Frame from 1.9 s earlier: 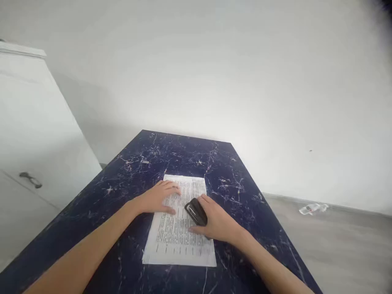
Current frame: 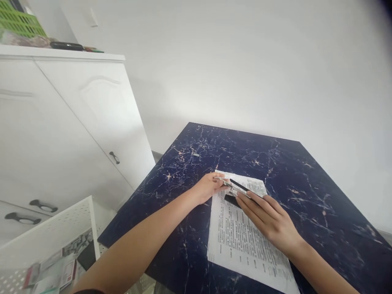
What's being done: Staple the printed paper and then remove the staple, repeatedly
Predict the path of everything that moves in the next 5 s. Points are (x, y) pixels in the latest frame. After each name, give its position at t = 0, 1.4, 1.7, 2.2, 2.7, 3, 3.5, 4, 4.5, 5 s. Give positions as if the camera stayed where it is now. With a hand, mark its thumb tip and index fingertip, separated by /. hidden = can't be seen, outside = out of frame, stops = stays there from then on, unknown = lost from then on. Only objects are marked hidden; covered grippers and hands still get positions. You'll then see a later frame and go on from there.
black stapler with orange button: (244, 196) (246, 196) (246, 196) (246, 196) (244, 194) (243, 194) (243, 194) (243, 194) (244, 194) (252, 203)
small strip of staples: hidden (198, 154) (196, 154) (205, 163) (215, 173) (223, 180) hidden hidden hidden hidden
left hand: (228, 179)/(225, 178) (200, 159)/(199, 159) (196, 160)/(195, 151) (196, 161)/(199, 160) (222, 170)/(228, 170) (227, 185)/(232, 180) (228, 187)/(233, 188) (228, 188)/(233, 189) (220, 185)/(227, 188) (232, 200)/(238, 193)
right hand: (253, 208)/(236, 202) (292, 186)/(284, 185) (293, 186)/(284, 179) (277, 187)/(265, 184) (252, 200)/(247, 185) (252, 200)/(248, 186) (252, 200)/(247, 187) (252, 201)/(247, 187) (252, 201)/(247, 187) (256, 208)/(251, 194)

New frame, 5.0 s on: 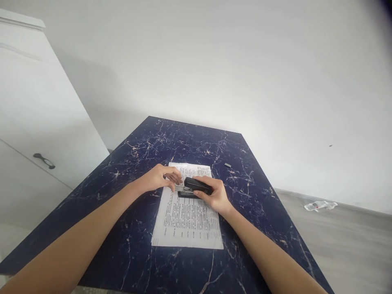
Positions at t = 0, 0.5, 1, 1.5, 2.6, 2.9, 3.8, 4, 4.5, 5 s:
black stapler with orange button: (197, 188) (193, 190) (197, 185) (196, 186) (214, 177) (212, 184) (203, 190) (205, 190) (201, 191) (195, 190)
printed paper sheets: (189, 204) (189, 204) (189, 204) (189, 204) (172, 170) stops
left hand: (177, 188)/(182, 181) (182, 190)/(184, 190) (179, 185)/(181, 182) (184, 188)/(185, 185) (157, 150)/(157, 143) stops
right hand: (194, 191)/(192, 180) (193, 193)/(191, 183) (195, 189)/(194, 178) (194, 189)/(193, 179) (213, 178)/(211, 171) (210, 187)/(205, 180) (206, 177)/(204, 190) (215, 172)/(209, 182) (203, 181)/(203, 191) (196, 182)/(200, 195)

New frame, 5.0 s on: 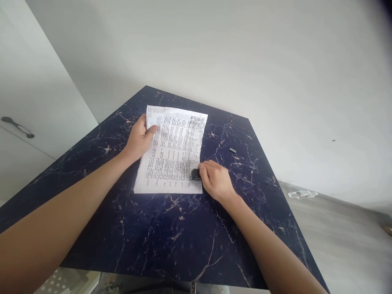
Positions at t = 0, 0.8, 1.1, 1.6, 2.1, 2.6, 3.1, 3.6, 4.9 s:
black stapler with orange button: (197, 174) (191, 176) (204, 176) (223, 154) (197, 161) (198, 162) (198, 162) (197, 156) (206, 156)
printed paper sheets: (173, 150) (172, 152) (170, 158) (171, 161) (180, 169) stops
left hand: (157, 126)/(158, 117) (158, 127)/(158, 119) (157, 134)/(157, 132) (181, 165)/(186, 153) (189, 168)/(187, 144) (188, 165)/(189, 149) (188, 161)/(191, 151) (183, 143)/(189, 147) (192, 168)/(191, 165)
right hand: (201, 166)/(203, 179) (196, 168)/(198, 176) (200, 180)/(203, 176) (224, 159)/(224, 156) (198, 165)/(198, 157) (215, 167)/(203, 149) (205, 166)/(197, 156) (206, 169)/(192, 163) (198, 178)/(188, 172)

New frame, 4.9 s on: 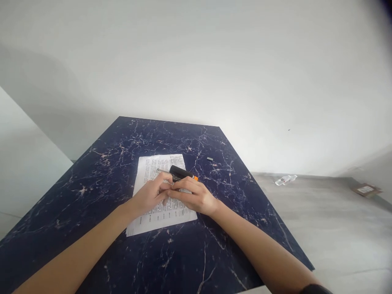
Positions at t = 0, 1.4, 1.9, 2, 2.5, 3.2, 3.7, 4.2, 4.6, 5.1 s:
left hand: (171, 189)/(170, 187) (153, 169)/(153, 173) (150, 169)/(151, 168) (149, 171)/(151, 169) (151, 172)/(152, 170) (153, 173)/(156, 172) (163, 183)/(159, 178) (169, 187)/(173, 182) (163, 180)/(165, 176) (164, 181)/(166, 178)
right hand: (178, 197)/(166, 195) (217, 192)/(214, 189) (213, 166)/(214, 166) (216, 161)/(216, 162) (216, 162)/(212, 156) (212, 163)/(205, 159) (206, 163)/(205, 163) (175, 190)/(166, 188) (188, 175)/(183, 174) (187, 175)/(182, 175)

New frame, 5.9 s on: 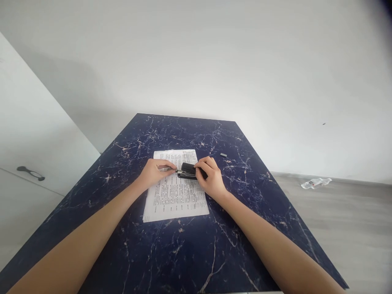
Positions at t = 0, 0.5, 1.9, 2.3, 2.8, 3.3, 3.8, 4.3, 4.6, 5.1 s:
black stapler with orange button: (191, 171) (190, 171) (193, 176) (190, 178) (183, 172) (223, 181) (227, 186) (147, 170) (138, 170) (192, 183)
printed paper sheets: (176, 184) (176, 184) (180, 195) (178, 194) (174, 196) (215, 197) (217, 196) (137, 186) (129, 184) (183, 196)
left hand: (175, 171)/(177, 169) (176, 171)/(177, 169) (179, 185)/(176, 180) (182, 182)/(179, 174) (148, 149)/(150, 152) (154, 154)/(153, 157) (147, 150)/(148, 154) (69, 147)/(69, 153) (72, 145)/(70, 152) (164, 162)/(164, 166)
right hand: (199, 169)/(194, 169) (199, 169)/(194, 169) (191, 179)/(190, 171) (188, 181)/(186, 172) (181, 176)/(183, 168) (218, 184)/(227, 184) (208, 161)/(208, 152) (131, 156)/(133, 145) (126, 156)/(120, 148) (176, 169)/(167, 164)

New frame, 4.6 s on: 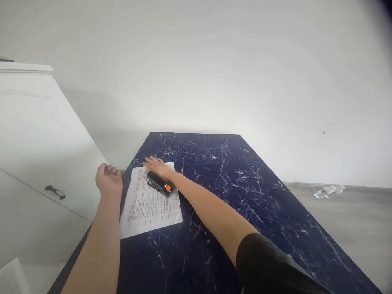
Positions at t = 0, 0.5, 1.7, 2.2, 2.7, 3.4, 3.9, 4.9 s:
black stapler with orange button: (160, 184) (210, 194) (201, 186) (200, 186) (204, 183) (207, 181) (209, 187) (206, 189)
printed paper sheets: (152, 198) (205, 207) stops
small strip of staples: hidden hidden hidden hidden hidden (179, 167) (171, 164) (158, 159)
left hand: (108, 163)/(106, 169) (187, 175)/(186, 178) (197, 200)/(194, 182) (196, 200)/(194, 181) (188, 169)/(191, 170) (186, 169)/(187, 168) (205, 194)/(204, 194) (158, 166)/(155, 161)
right hand: (149, 171)/(143, 164) (196, 181)/(186, 177) (222, 181)/(218, 185) (211, 189)/(209, 176) (215, 190)/(207, 188) (215, 184)/(212, 178) (217, 189)/(211, 176) (239, 168)/(238, 168)

